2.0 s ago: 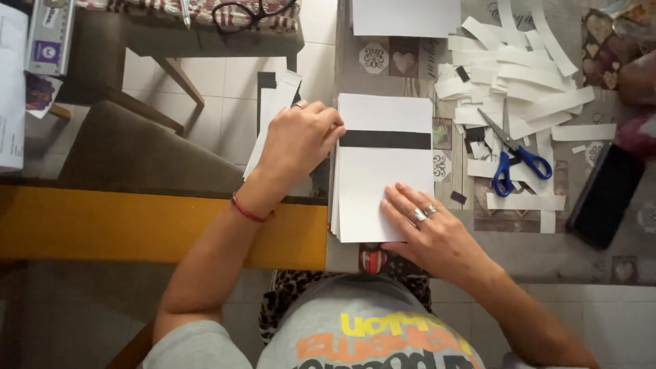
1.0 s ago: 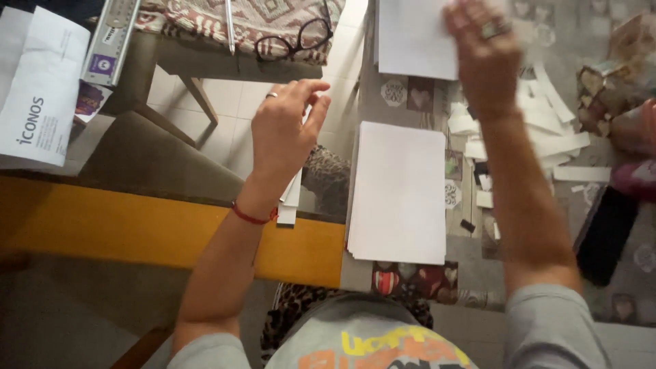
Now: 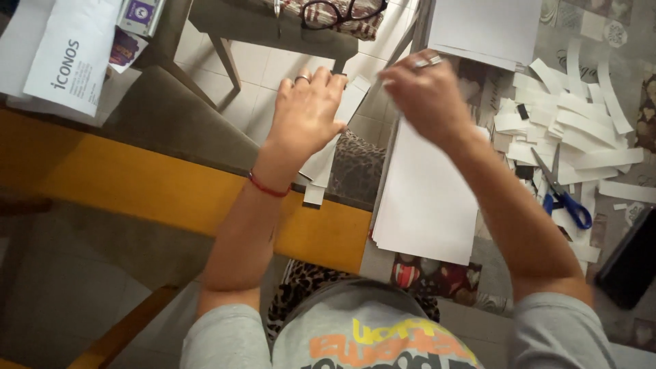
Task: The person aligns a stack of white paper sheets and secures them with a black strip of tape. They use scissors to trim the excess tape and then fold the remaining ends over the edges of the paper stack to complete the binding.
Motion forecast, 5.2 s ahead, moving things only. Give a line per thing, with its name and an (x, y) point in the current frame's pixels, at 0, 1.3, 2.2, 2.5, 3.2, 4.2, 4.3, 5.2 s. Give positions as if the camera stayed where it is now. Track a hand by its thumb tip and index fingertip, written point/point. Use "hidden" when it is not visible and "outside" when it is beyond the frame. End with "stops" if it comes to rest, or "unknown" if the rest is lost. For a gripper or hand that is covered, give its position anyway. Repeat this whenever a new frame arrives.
black adhesive strip with white backing: (340, 125) (351, 131) (446, 152) (444, 168) (505, 173) (464, 139) (469, 142) (450, 166)
left hand: (344, 126)/(341, 86) (350, 96)/(350, 102) (431, 130)/(440, 127) (438, 130)/(448, 116) (505, 211)/(531, 156) (454, 111)/(464, 101) (453, 110)/(455, 102) (387, 138)/(366, 154)
right hand: (384, 72)/(377, 78) (376, 85)/(372, 79) (441, 106)/(437, 102) (443, 123)/(445, 116) (499, 174)/(511, 167) (511, 173)/(509, 171) (518, 170)/(518, 164) (501, 190)/(516, 214)

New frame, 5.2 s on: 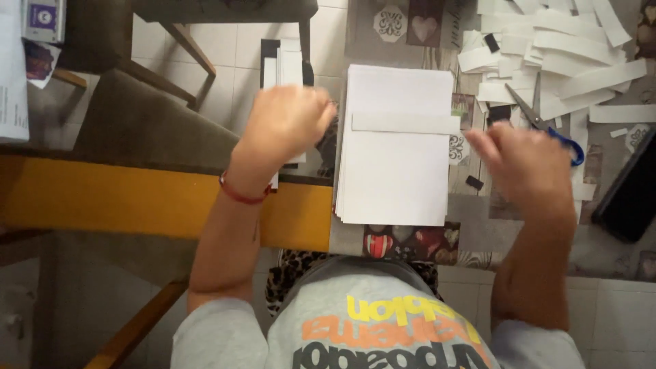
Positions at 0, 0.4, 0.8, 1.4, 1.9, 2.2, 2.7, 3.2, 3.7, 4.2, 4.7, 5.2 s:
black adhesive strip with white backing: (406, 123) (406, 123) (406, 123) (403, 120) (400, 122) (405, 115) (403, 115) (402, 114) (403, 114) (404, 113) (408, 114) (470, 109)
left hand: (331, 105)/(314, 127) (339, 150)/(328, 160) (362, 135)/(352, 104) (355, 145)/(347, 69) (356, 146)/(355, 66) (356, 146)/(354, 66) (267, 75)/(288, 7) (350, 129)/(349, 75) (350, 131)/(349, 89) (351, 130)/(348, 90) (375, 124)/(376, 78) (480, 107)/(472, 112)
right hand: (470, 140)/(489, 164) (431, 179)/(452, 195) (454, 141)/(470, 128) (449, 134)/(457, 115) (452, 122)/(461, 112) (460, 110)/(469, 105) (456, 112)/(462, 106) (459, 108)/(467, 103) (459, 107)/(469, 101) (458, 108)/(470, 101) (463, 109)/(473, 102) (544, 112)/(559, 109)

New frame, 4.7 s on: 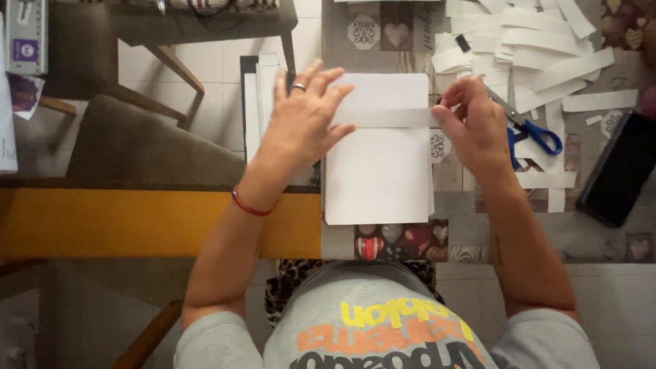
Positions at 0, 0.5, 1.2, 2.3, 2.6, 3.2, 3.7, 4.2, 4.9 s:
black adhesive strip with white backing: (384, 118) (442, 109) (465, 108) (474, 104) (480, 106) (472, 111) (473, 113) (462, 85) (442, 104)
blue-handled scissors: (519, 122) (519, 122) (513, 130) (550, 158) (519, 166) (511, 162) (515, 164) (564, 138) (547, 137)
left hand: (355, 130)/(351, 86) (453, 106)/(446, 111) (486, 97)/(473, 106) (502, 100)/(488, 101) (510, 104)/(497, 103) (507, 111)/(496, 111) (508, 112)/(496, 113) (492, 71)/(477, 77) (467, 87)/(451, 100)
right hand: (437, 109)/(447, 102) (514, 106)/(528, 102) (506, 166)/(544, 138) (529, 176)/(515, 167) (483, 198)/(486, 180) (475, 188)/(482, 183) (475, 182)/(484, 191) (525, 172)/(572, 143) (443, 133)/(464, 117)

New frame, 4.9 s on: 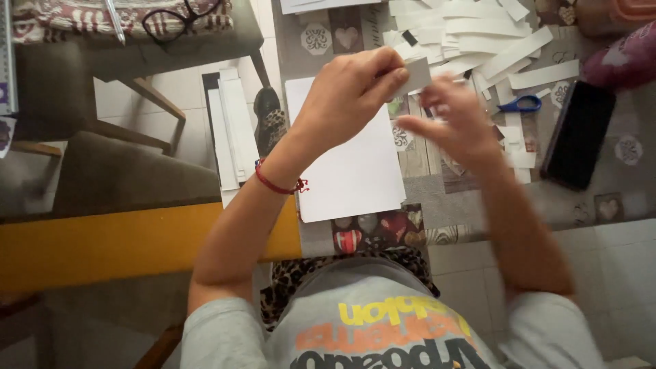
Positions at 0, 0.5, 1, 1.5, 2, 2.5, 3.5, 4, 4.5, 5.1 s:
black adhesive strip with white backing: (379, 87) (359, 53) (363, 59) (408, 96) (421, 74) (422, 74) (429, 77) (429, 76) (431, 79) (434, 80)
left hand: (404, 71)/(393, 85) (371, 41)/(367, 56) (370, 53)/(368, 65) (406, 81)/(409, 64) (415, 83)/(426, 53) (419, 91)/(425, 47) (424, 92)/(429, 52) (424, 93)/(429, 52) (427, 96)/(432, 54) (428, 93)/(435, 51)
right hand: (400, 120)/(418, 103) (512, 153)/(520, 155) (635, 189)/(625, 201) (414, 61)/(421, 55) (420, 63)/(428, 53) (423, 64)/(427, 54) (430, 59)/(432, 55) (430, 61)/(433, 55) (437, 58)/(435, 54) (439, 57)/(440, 51)

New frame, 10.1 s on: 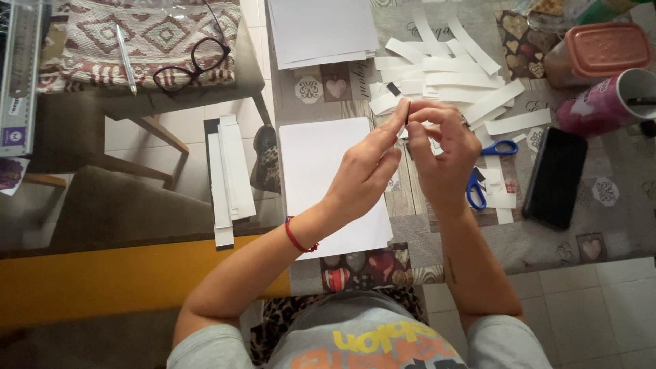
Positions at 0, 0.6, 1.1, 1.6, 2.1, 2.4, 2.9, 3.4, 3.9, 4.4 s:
black adhesive strip with white backing: (407, 121) (410, 128) (403, 128) (415, 103) (368, 180) (349, 158) (334, 148) (328, 149) stops
white backing paper strip: hidden hidden hidden (488, 105) (460, 106) stops
left hand: (393, 149)/(405, 104) (396, 154)/(413, 109) (400, 137)/(400, 130) (375, 115)/(377, 111) (340, 146)/(343, 145) (297, 144)/(296, 139) (277, 142)/(280, 139) (285, 145)/(289, 144) (278, 146)/(286, 149) (283, 147)/(287, 150)
right hand: (411, 119)/(411, 116) (414, 123)/(414, 121) (409, 130)/(408, 133) (521, 101)/(521, 99) (414, 120)/(388, 124) (367, 164)/(345, 169) (387, 147)/(380, 139) (377, 137)/(377, 129) (372, 142)/(372, 133) (371, 143)/(371, 133)

